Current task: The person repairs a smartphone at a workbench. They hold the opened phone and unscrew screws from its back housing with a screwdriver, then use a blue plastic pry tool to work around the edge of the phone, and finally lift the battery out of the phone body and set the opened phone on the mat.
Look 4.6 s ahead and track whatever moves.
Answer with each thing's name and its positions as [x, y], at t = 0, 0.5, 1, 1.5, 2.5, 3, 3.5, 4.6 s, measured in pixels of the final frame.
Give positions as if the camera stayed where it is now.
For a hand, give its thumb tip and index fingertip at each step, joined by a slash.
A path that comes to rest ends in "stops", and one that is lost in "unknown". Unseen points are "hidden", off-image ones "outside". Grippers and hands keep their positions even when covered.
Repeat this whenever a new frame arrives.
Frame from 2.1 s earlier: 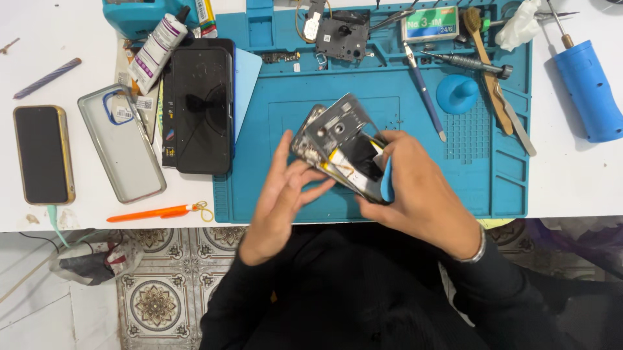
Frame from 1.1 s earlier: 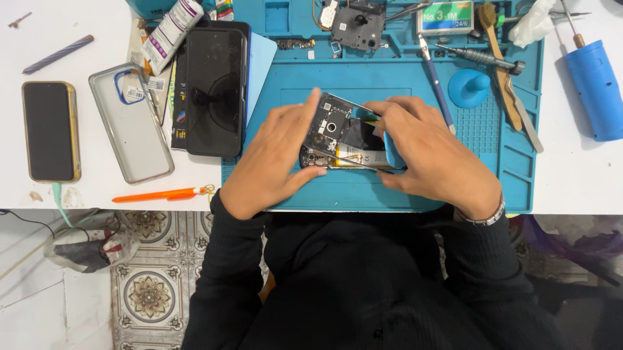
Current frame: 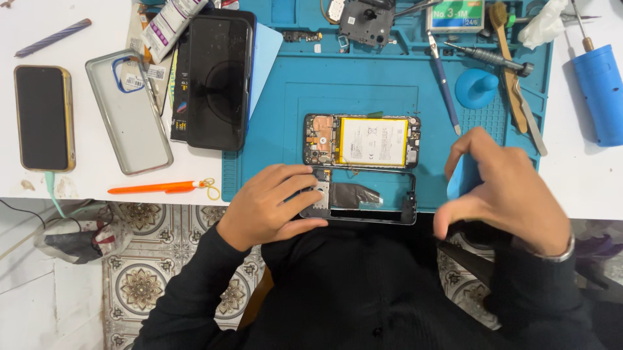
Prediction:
blue plastic pry tool: [462, 178] [364, 137] [332, 152] [336, 163] [324, 165] [314, 162] [408, 79] [445, 64]
left hand: [325, 222]/[317, 195] [337, 223]/[325, 184] [337, 220]/[326, 183] [335, 218]/[324, 183] [334, 216]/[321, 181] [334, 215]/[317, 182] [336, 215]/[319, 182] [344, 217]/[329, 165]
right hand: [424, 219]/[457, 163] [364, 150]/[350, 130] [350, 157]/[331, 146] [354, 160]/[334, 155] [344, 161]/[319, 159] [328, 155]/[306, 151] [408, 91]/[404, 71] [444, 68]/[449, 58]

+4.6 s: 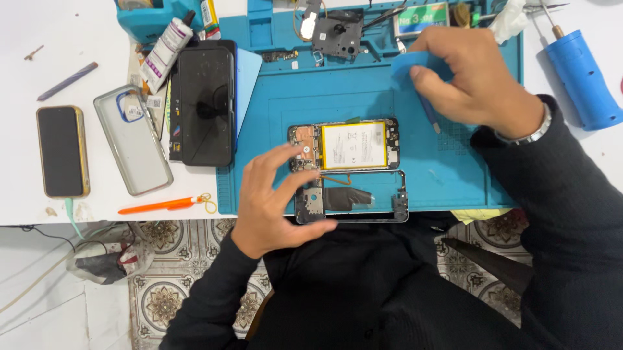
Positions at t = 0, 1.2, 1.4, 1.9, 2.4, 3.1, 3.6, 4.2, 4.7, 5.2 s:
opened phone body with yellow-edged battery: [345, 145] [337, 158] [336, 150] [336, 137] stops
black phone back housing frame: [351, 196] [336, 209] [339, 202] [341, 187] stops
blue plastic pry tool: [417, 66] [397, 104] [393, 97] [409, 65] [406, 70] [416, 100] [423, 121] stops
blue-handled metal scalpel tool: [427, 107] [427, 107] [427, 107] [427, 107] [427, 107] [427, 107] [427, 107] [420, 50] [401, 77] [413, 93]
left hand: [336, 221]/[316, 172] [332, 189]/[332, 144] [334, 180]/[332, 135] [338, 167]/[334, 122] [341, 169]/[330, 111] [292, 137]/[289, 118] [313, 165]/[304, 139] [312, 162]/[305, 141] [310, 159]/[303, 142] [306, 157]/[303, 141]
right hand: [417, 71]/[421, 60] [388, 118]/[384, 98] [386, 107]/[382, 90] [400, 73]/[408, 57] [399, 77]/[410, 63] [412, 116]/[420, 107] [447, 45]/[471, 48] [437, 30]/[432, 32] [422, 78]/[400, 60] [418, 105]/[404, 77]

